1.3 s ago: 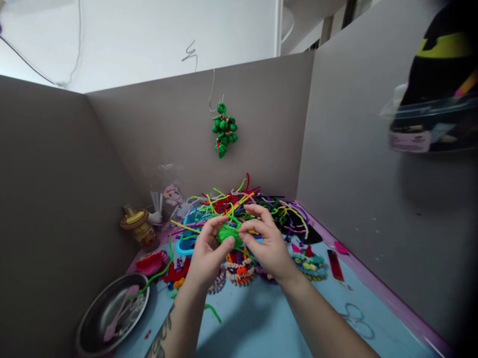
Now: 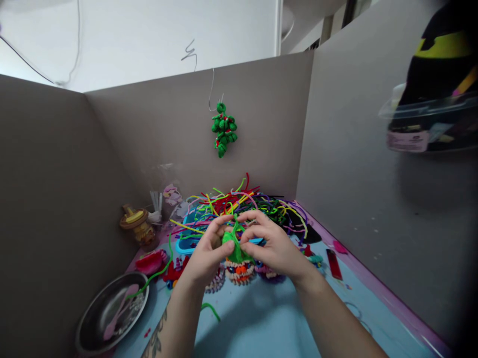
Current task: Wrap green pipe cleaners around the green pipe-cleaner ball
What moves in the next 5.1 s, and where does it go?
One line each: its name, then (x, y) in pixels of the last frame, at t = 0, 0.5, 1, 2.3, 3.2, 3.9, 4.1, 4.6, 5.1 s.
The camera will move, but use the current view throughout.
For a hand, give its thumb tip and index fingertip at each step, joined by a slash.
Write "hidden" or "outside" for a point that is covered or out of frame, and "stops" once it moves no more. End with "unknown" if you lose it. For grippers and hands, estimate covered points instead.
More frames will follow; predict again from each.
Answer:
green pipe-cleaner ball: (232, 242) (239, 222) (231, 227) (228, 226) (231, 230) (235, 216) stops
left hand: (234, 242)/(232, 218) (231, 229)/(222, 215) (232, 230)/(217, 211) (230, 228)/(218, 218) (234, 235)/(222, 212) (232, 228)/(221, 211) (233, 230)/(214, 209) (231, 229)/(221, 212) (224, 225)/(216, 211)
right hand: (243, 242)/(242, 249) (249, 221)/(249, 224) (243, 225)/(242, 225) (237, 234)/(239, 238) (242, 230)/(246, 237) (244, 220)/(242, 224) (240, 223)/(239, 227) stops

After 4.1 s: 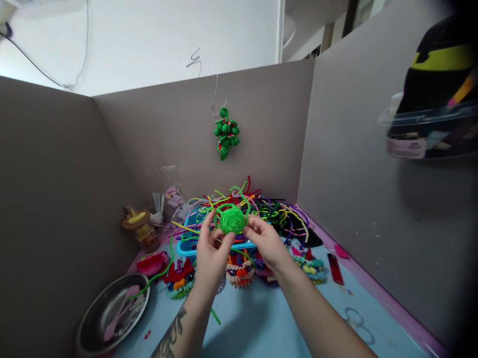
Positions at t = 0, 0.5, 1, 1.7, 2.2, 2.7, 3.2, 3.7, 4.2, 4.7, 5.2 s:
green pipe-cleaner ball: (232, 221) (234, 220) (234, 221) (240, 229) (240, 230) (239, 229) (237, 230) (240, 219) (227, 221) (235, 225) (238, 227)
left hand: (235, 233)/(216, 211) (233, 231)/(223, 214) (226, 227)/(218, 213) (229, 230)/(231, 241) (229, 230)/(231, 238) (227, 229)/(230, 235) (229, 227)/(226, 242) (236, 231)/(223, 218) (228, 227)/(223, 221) (234, 231)/(229, 227) (233, 230)/(229, 221)
right hand: (241, 226)/(240, 230) (240, 229)/(242, 232) (241, 227)/(242, 230) (246, 228)/(238, 224) (245, 229)/(236, 223) (244, 227)/(236, 224) (241, 228)/(235, 227) (243, 224)/(242, 225) (248, 221)/(247, 225) (249, 223)/(249, 220) (249, 229)/(251, 232)

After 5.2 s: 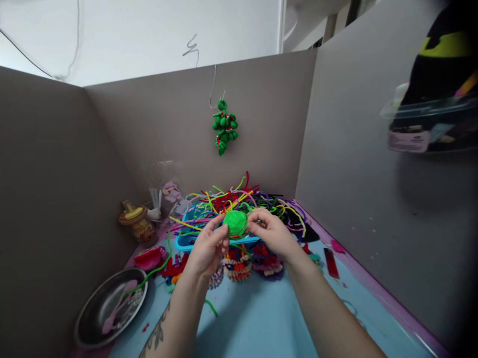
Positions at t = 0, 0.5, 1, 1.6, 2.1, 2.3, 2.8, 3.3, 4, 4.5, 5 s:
green pipe-cleaner ball: (235, 223) (236, 218) (226, 221) (226, 220) (228, 221) (228, 220) (230, 218) (230, 217) (229, 220) (216, 214) (222, 216)
left hand: (230, 225)/(226, 217) (238, 232)/(232, 215) (232, 229)/(228, 222) (231, 228)/(225, 218) (231, 229)/(228, 223) (231, 229)/(227, 223) (234, 230)/(230, 221) (232, 230)/(228, 220) (234, 230)/(230, 224) (218, 223)/(213, 216) (218, 224)/(213, 216)
right hand: (246, 224)/(248, 227) (242, 223)/(245, 226) (241, 225)/(242, 231) (241, 225)/(241, 231) (241, 225)/(241, 232) (238, 224)/(238, 227) (239, 221)/(240, 229) (240, 222)/(242, 231) (237, 225)/(237, 232) (264, 209)/(261, 209) (252, 220)/(250, 221)

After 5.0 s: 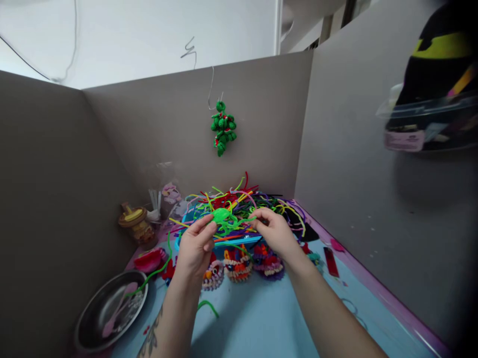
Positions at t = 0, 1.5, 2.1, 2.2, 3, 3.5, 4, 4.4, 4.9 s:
left hand: (218, 225)/(213, 217) (216, 225)/(212, 218) (224, 228)/(221, 222) (225, 229)/(222, 223) (228, 229)/(226, 223) (224, 228)/(221, 222) (221, 226)/(217, 219) (230, 230)/(226, 223) (231, 230)/(227, 223)

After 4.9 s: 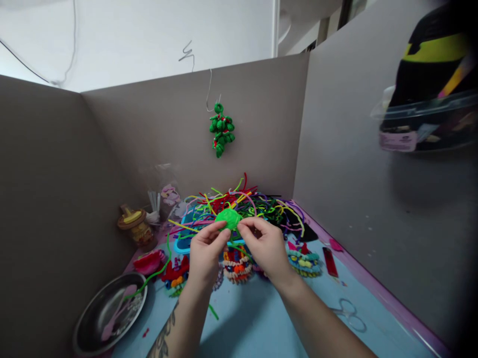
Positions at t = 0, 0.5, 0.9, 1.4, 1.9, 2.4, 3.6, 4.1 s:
right hand: (241, 225)/(238, 228) (240, 225)/(240, 226) (237, 226)/(236, 228) (235, 227)/(238, 227) (246, 223)/(247, 228) (240, 225)/(244, 214) (246, 218)/(243, 224) (240, 220)/(240, 225)

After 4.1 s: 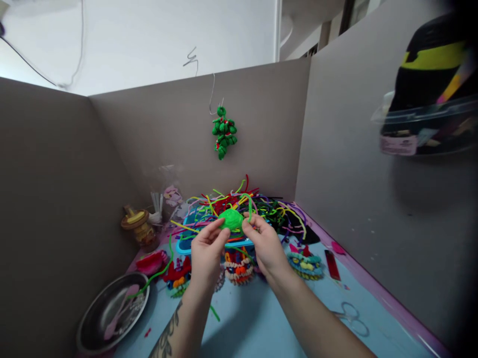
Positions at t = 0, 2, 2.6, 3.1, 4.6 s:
left hand: (230, 230)/(224, 220) (233, 232)/(226, 224) (230, 228)/(227, 223) (233, 232)/(231, 228) (232, 229)/(228, 223)

